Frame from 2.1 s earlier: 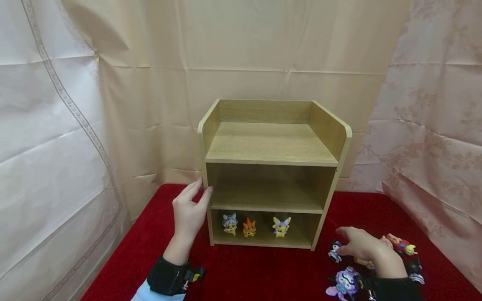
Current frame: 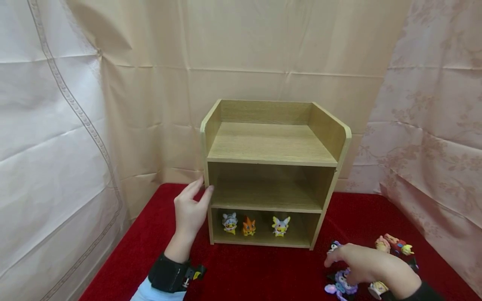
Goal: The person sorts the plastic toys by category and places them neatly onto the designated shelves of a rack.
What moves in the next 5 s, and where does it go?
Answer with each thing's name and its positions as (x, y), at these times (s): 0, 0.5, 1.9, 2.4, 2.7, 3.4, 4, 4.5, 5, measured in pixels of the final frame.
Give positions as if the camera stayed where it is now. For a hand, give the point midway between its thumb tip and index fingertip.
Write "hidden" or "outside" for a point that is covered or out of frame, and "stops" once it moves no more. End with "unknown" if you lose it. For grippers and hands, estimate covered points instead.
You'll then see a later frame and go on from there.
purple bunny-eared figurine: (343, 284) (339, 284) (321, 274) (302, 262) (290, 254) (275, 228) (271, 203) (264, 193) (255, 184)
right hand: (339, 276) (343, 286) (320, 275) (300, 265) (288, 257) (276, 231) (271, 208) (266, 197) (255, 187)

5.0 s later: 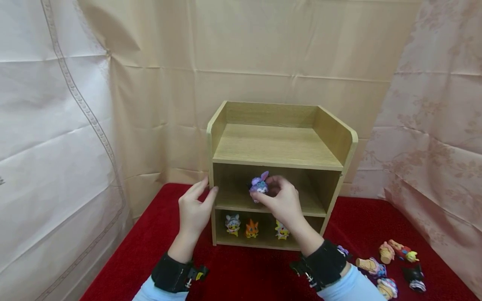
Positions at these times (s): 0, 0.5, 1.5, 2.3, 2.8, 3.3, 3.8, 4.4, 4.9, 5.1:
purple bunny-eared figurine: (259, 186) (247, 185) (238, 185) (238, 186) (235, 186) stops
right hand: (259, 189) (247, 187) (238, 188) (242, 190) (242, 186) (239, 188) (240, 187) (257, 195) (285, 206) (303, 210)

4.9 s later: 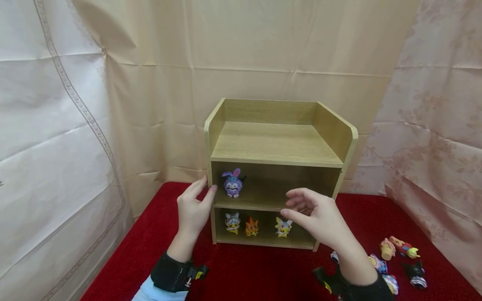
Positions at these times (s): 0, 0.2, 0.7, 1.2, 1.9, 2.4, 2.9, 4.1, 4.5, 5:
small black-eared purple figurine: (335, 257) (335, 257) (335, 257) (335, 257) (335, 257) (335, 257) (340, 254) (340, 254) (342, 245) (346, 229)
right hand: (285, 204) (303, 208) (349, 204) (355, 210) (342, 227) (339, 234) (336, 240) (334, 244) (337, 235) (341, 221)

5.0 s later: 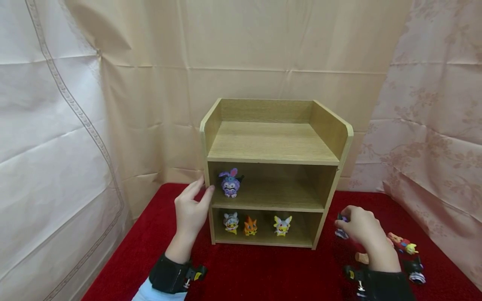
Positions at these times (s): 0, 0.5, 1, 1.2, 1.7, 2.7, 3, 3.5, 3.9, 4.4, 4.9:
small black-eared purple figurine: (343, 227) (344, 219) (348, 210) (348, 208) (348, 204) (315, 208) (303, 209) (289, 208) (279, 201) (271, 191) (263, 184)
right hand: (339, 219) (341, 212) (344, 204) (344, 202) (343, 197) (309, 203) (298, 205) (282, 206) (273, 198) (265, 189) (259, 183)

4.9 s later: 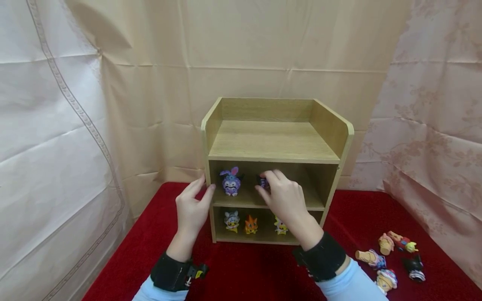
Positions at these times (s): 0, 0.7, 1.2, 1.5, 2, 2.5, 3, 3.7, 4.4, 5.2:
small black-eared purple figurine: (264, 183) (256, 183) stops
right hand: (259, 182) (252, 182) (251, 185) (252, 185) (251, 184) (251, 184) (255, 183) (281, 190) (322, 194) (375, 200)

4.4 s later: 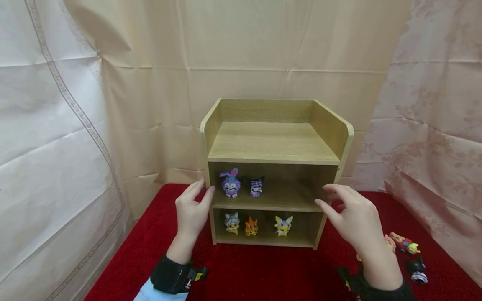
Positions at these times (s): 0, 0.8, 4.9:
black figurine with striped base: (417, 270) (417, 270) (401, 221)
right hand: (322, 196) (376, 201) (396, 217)

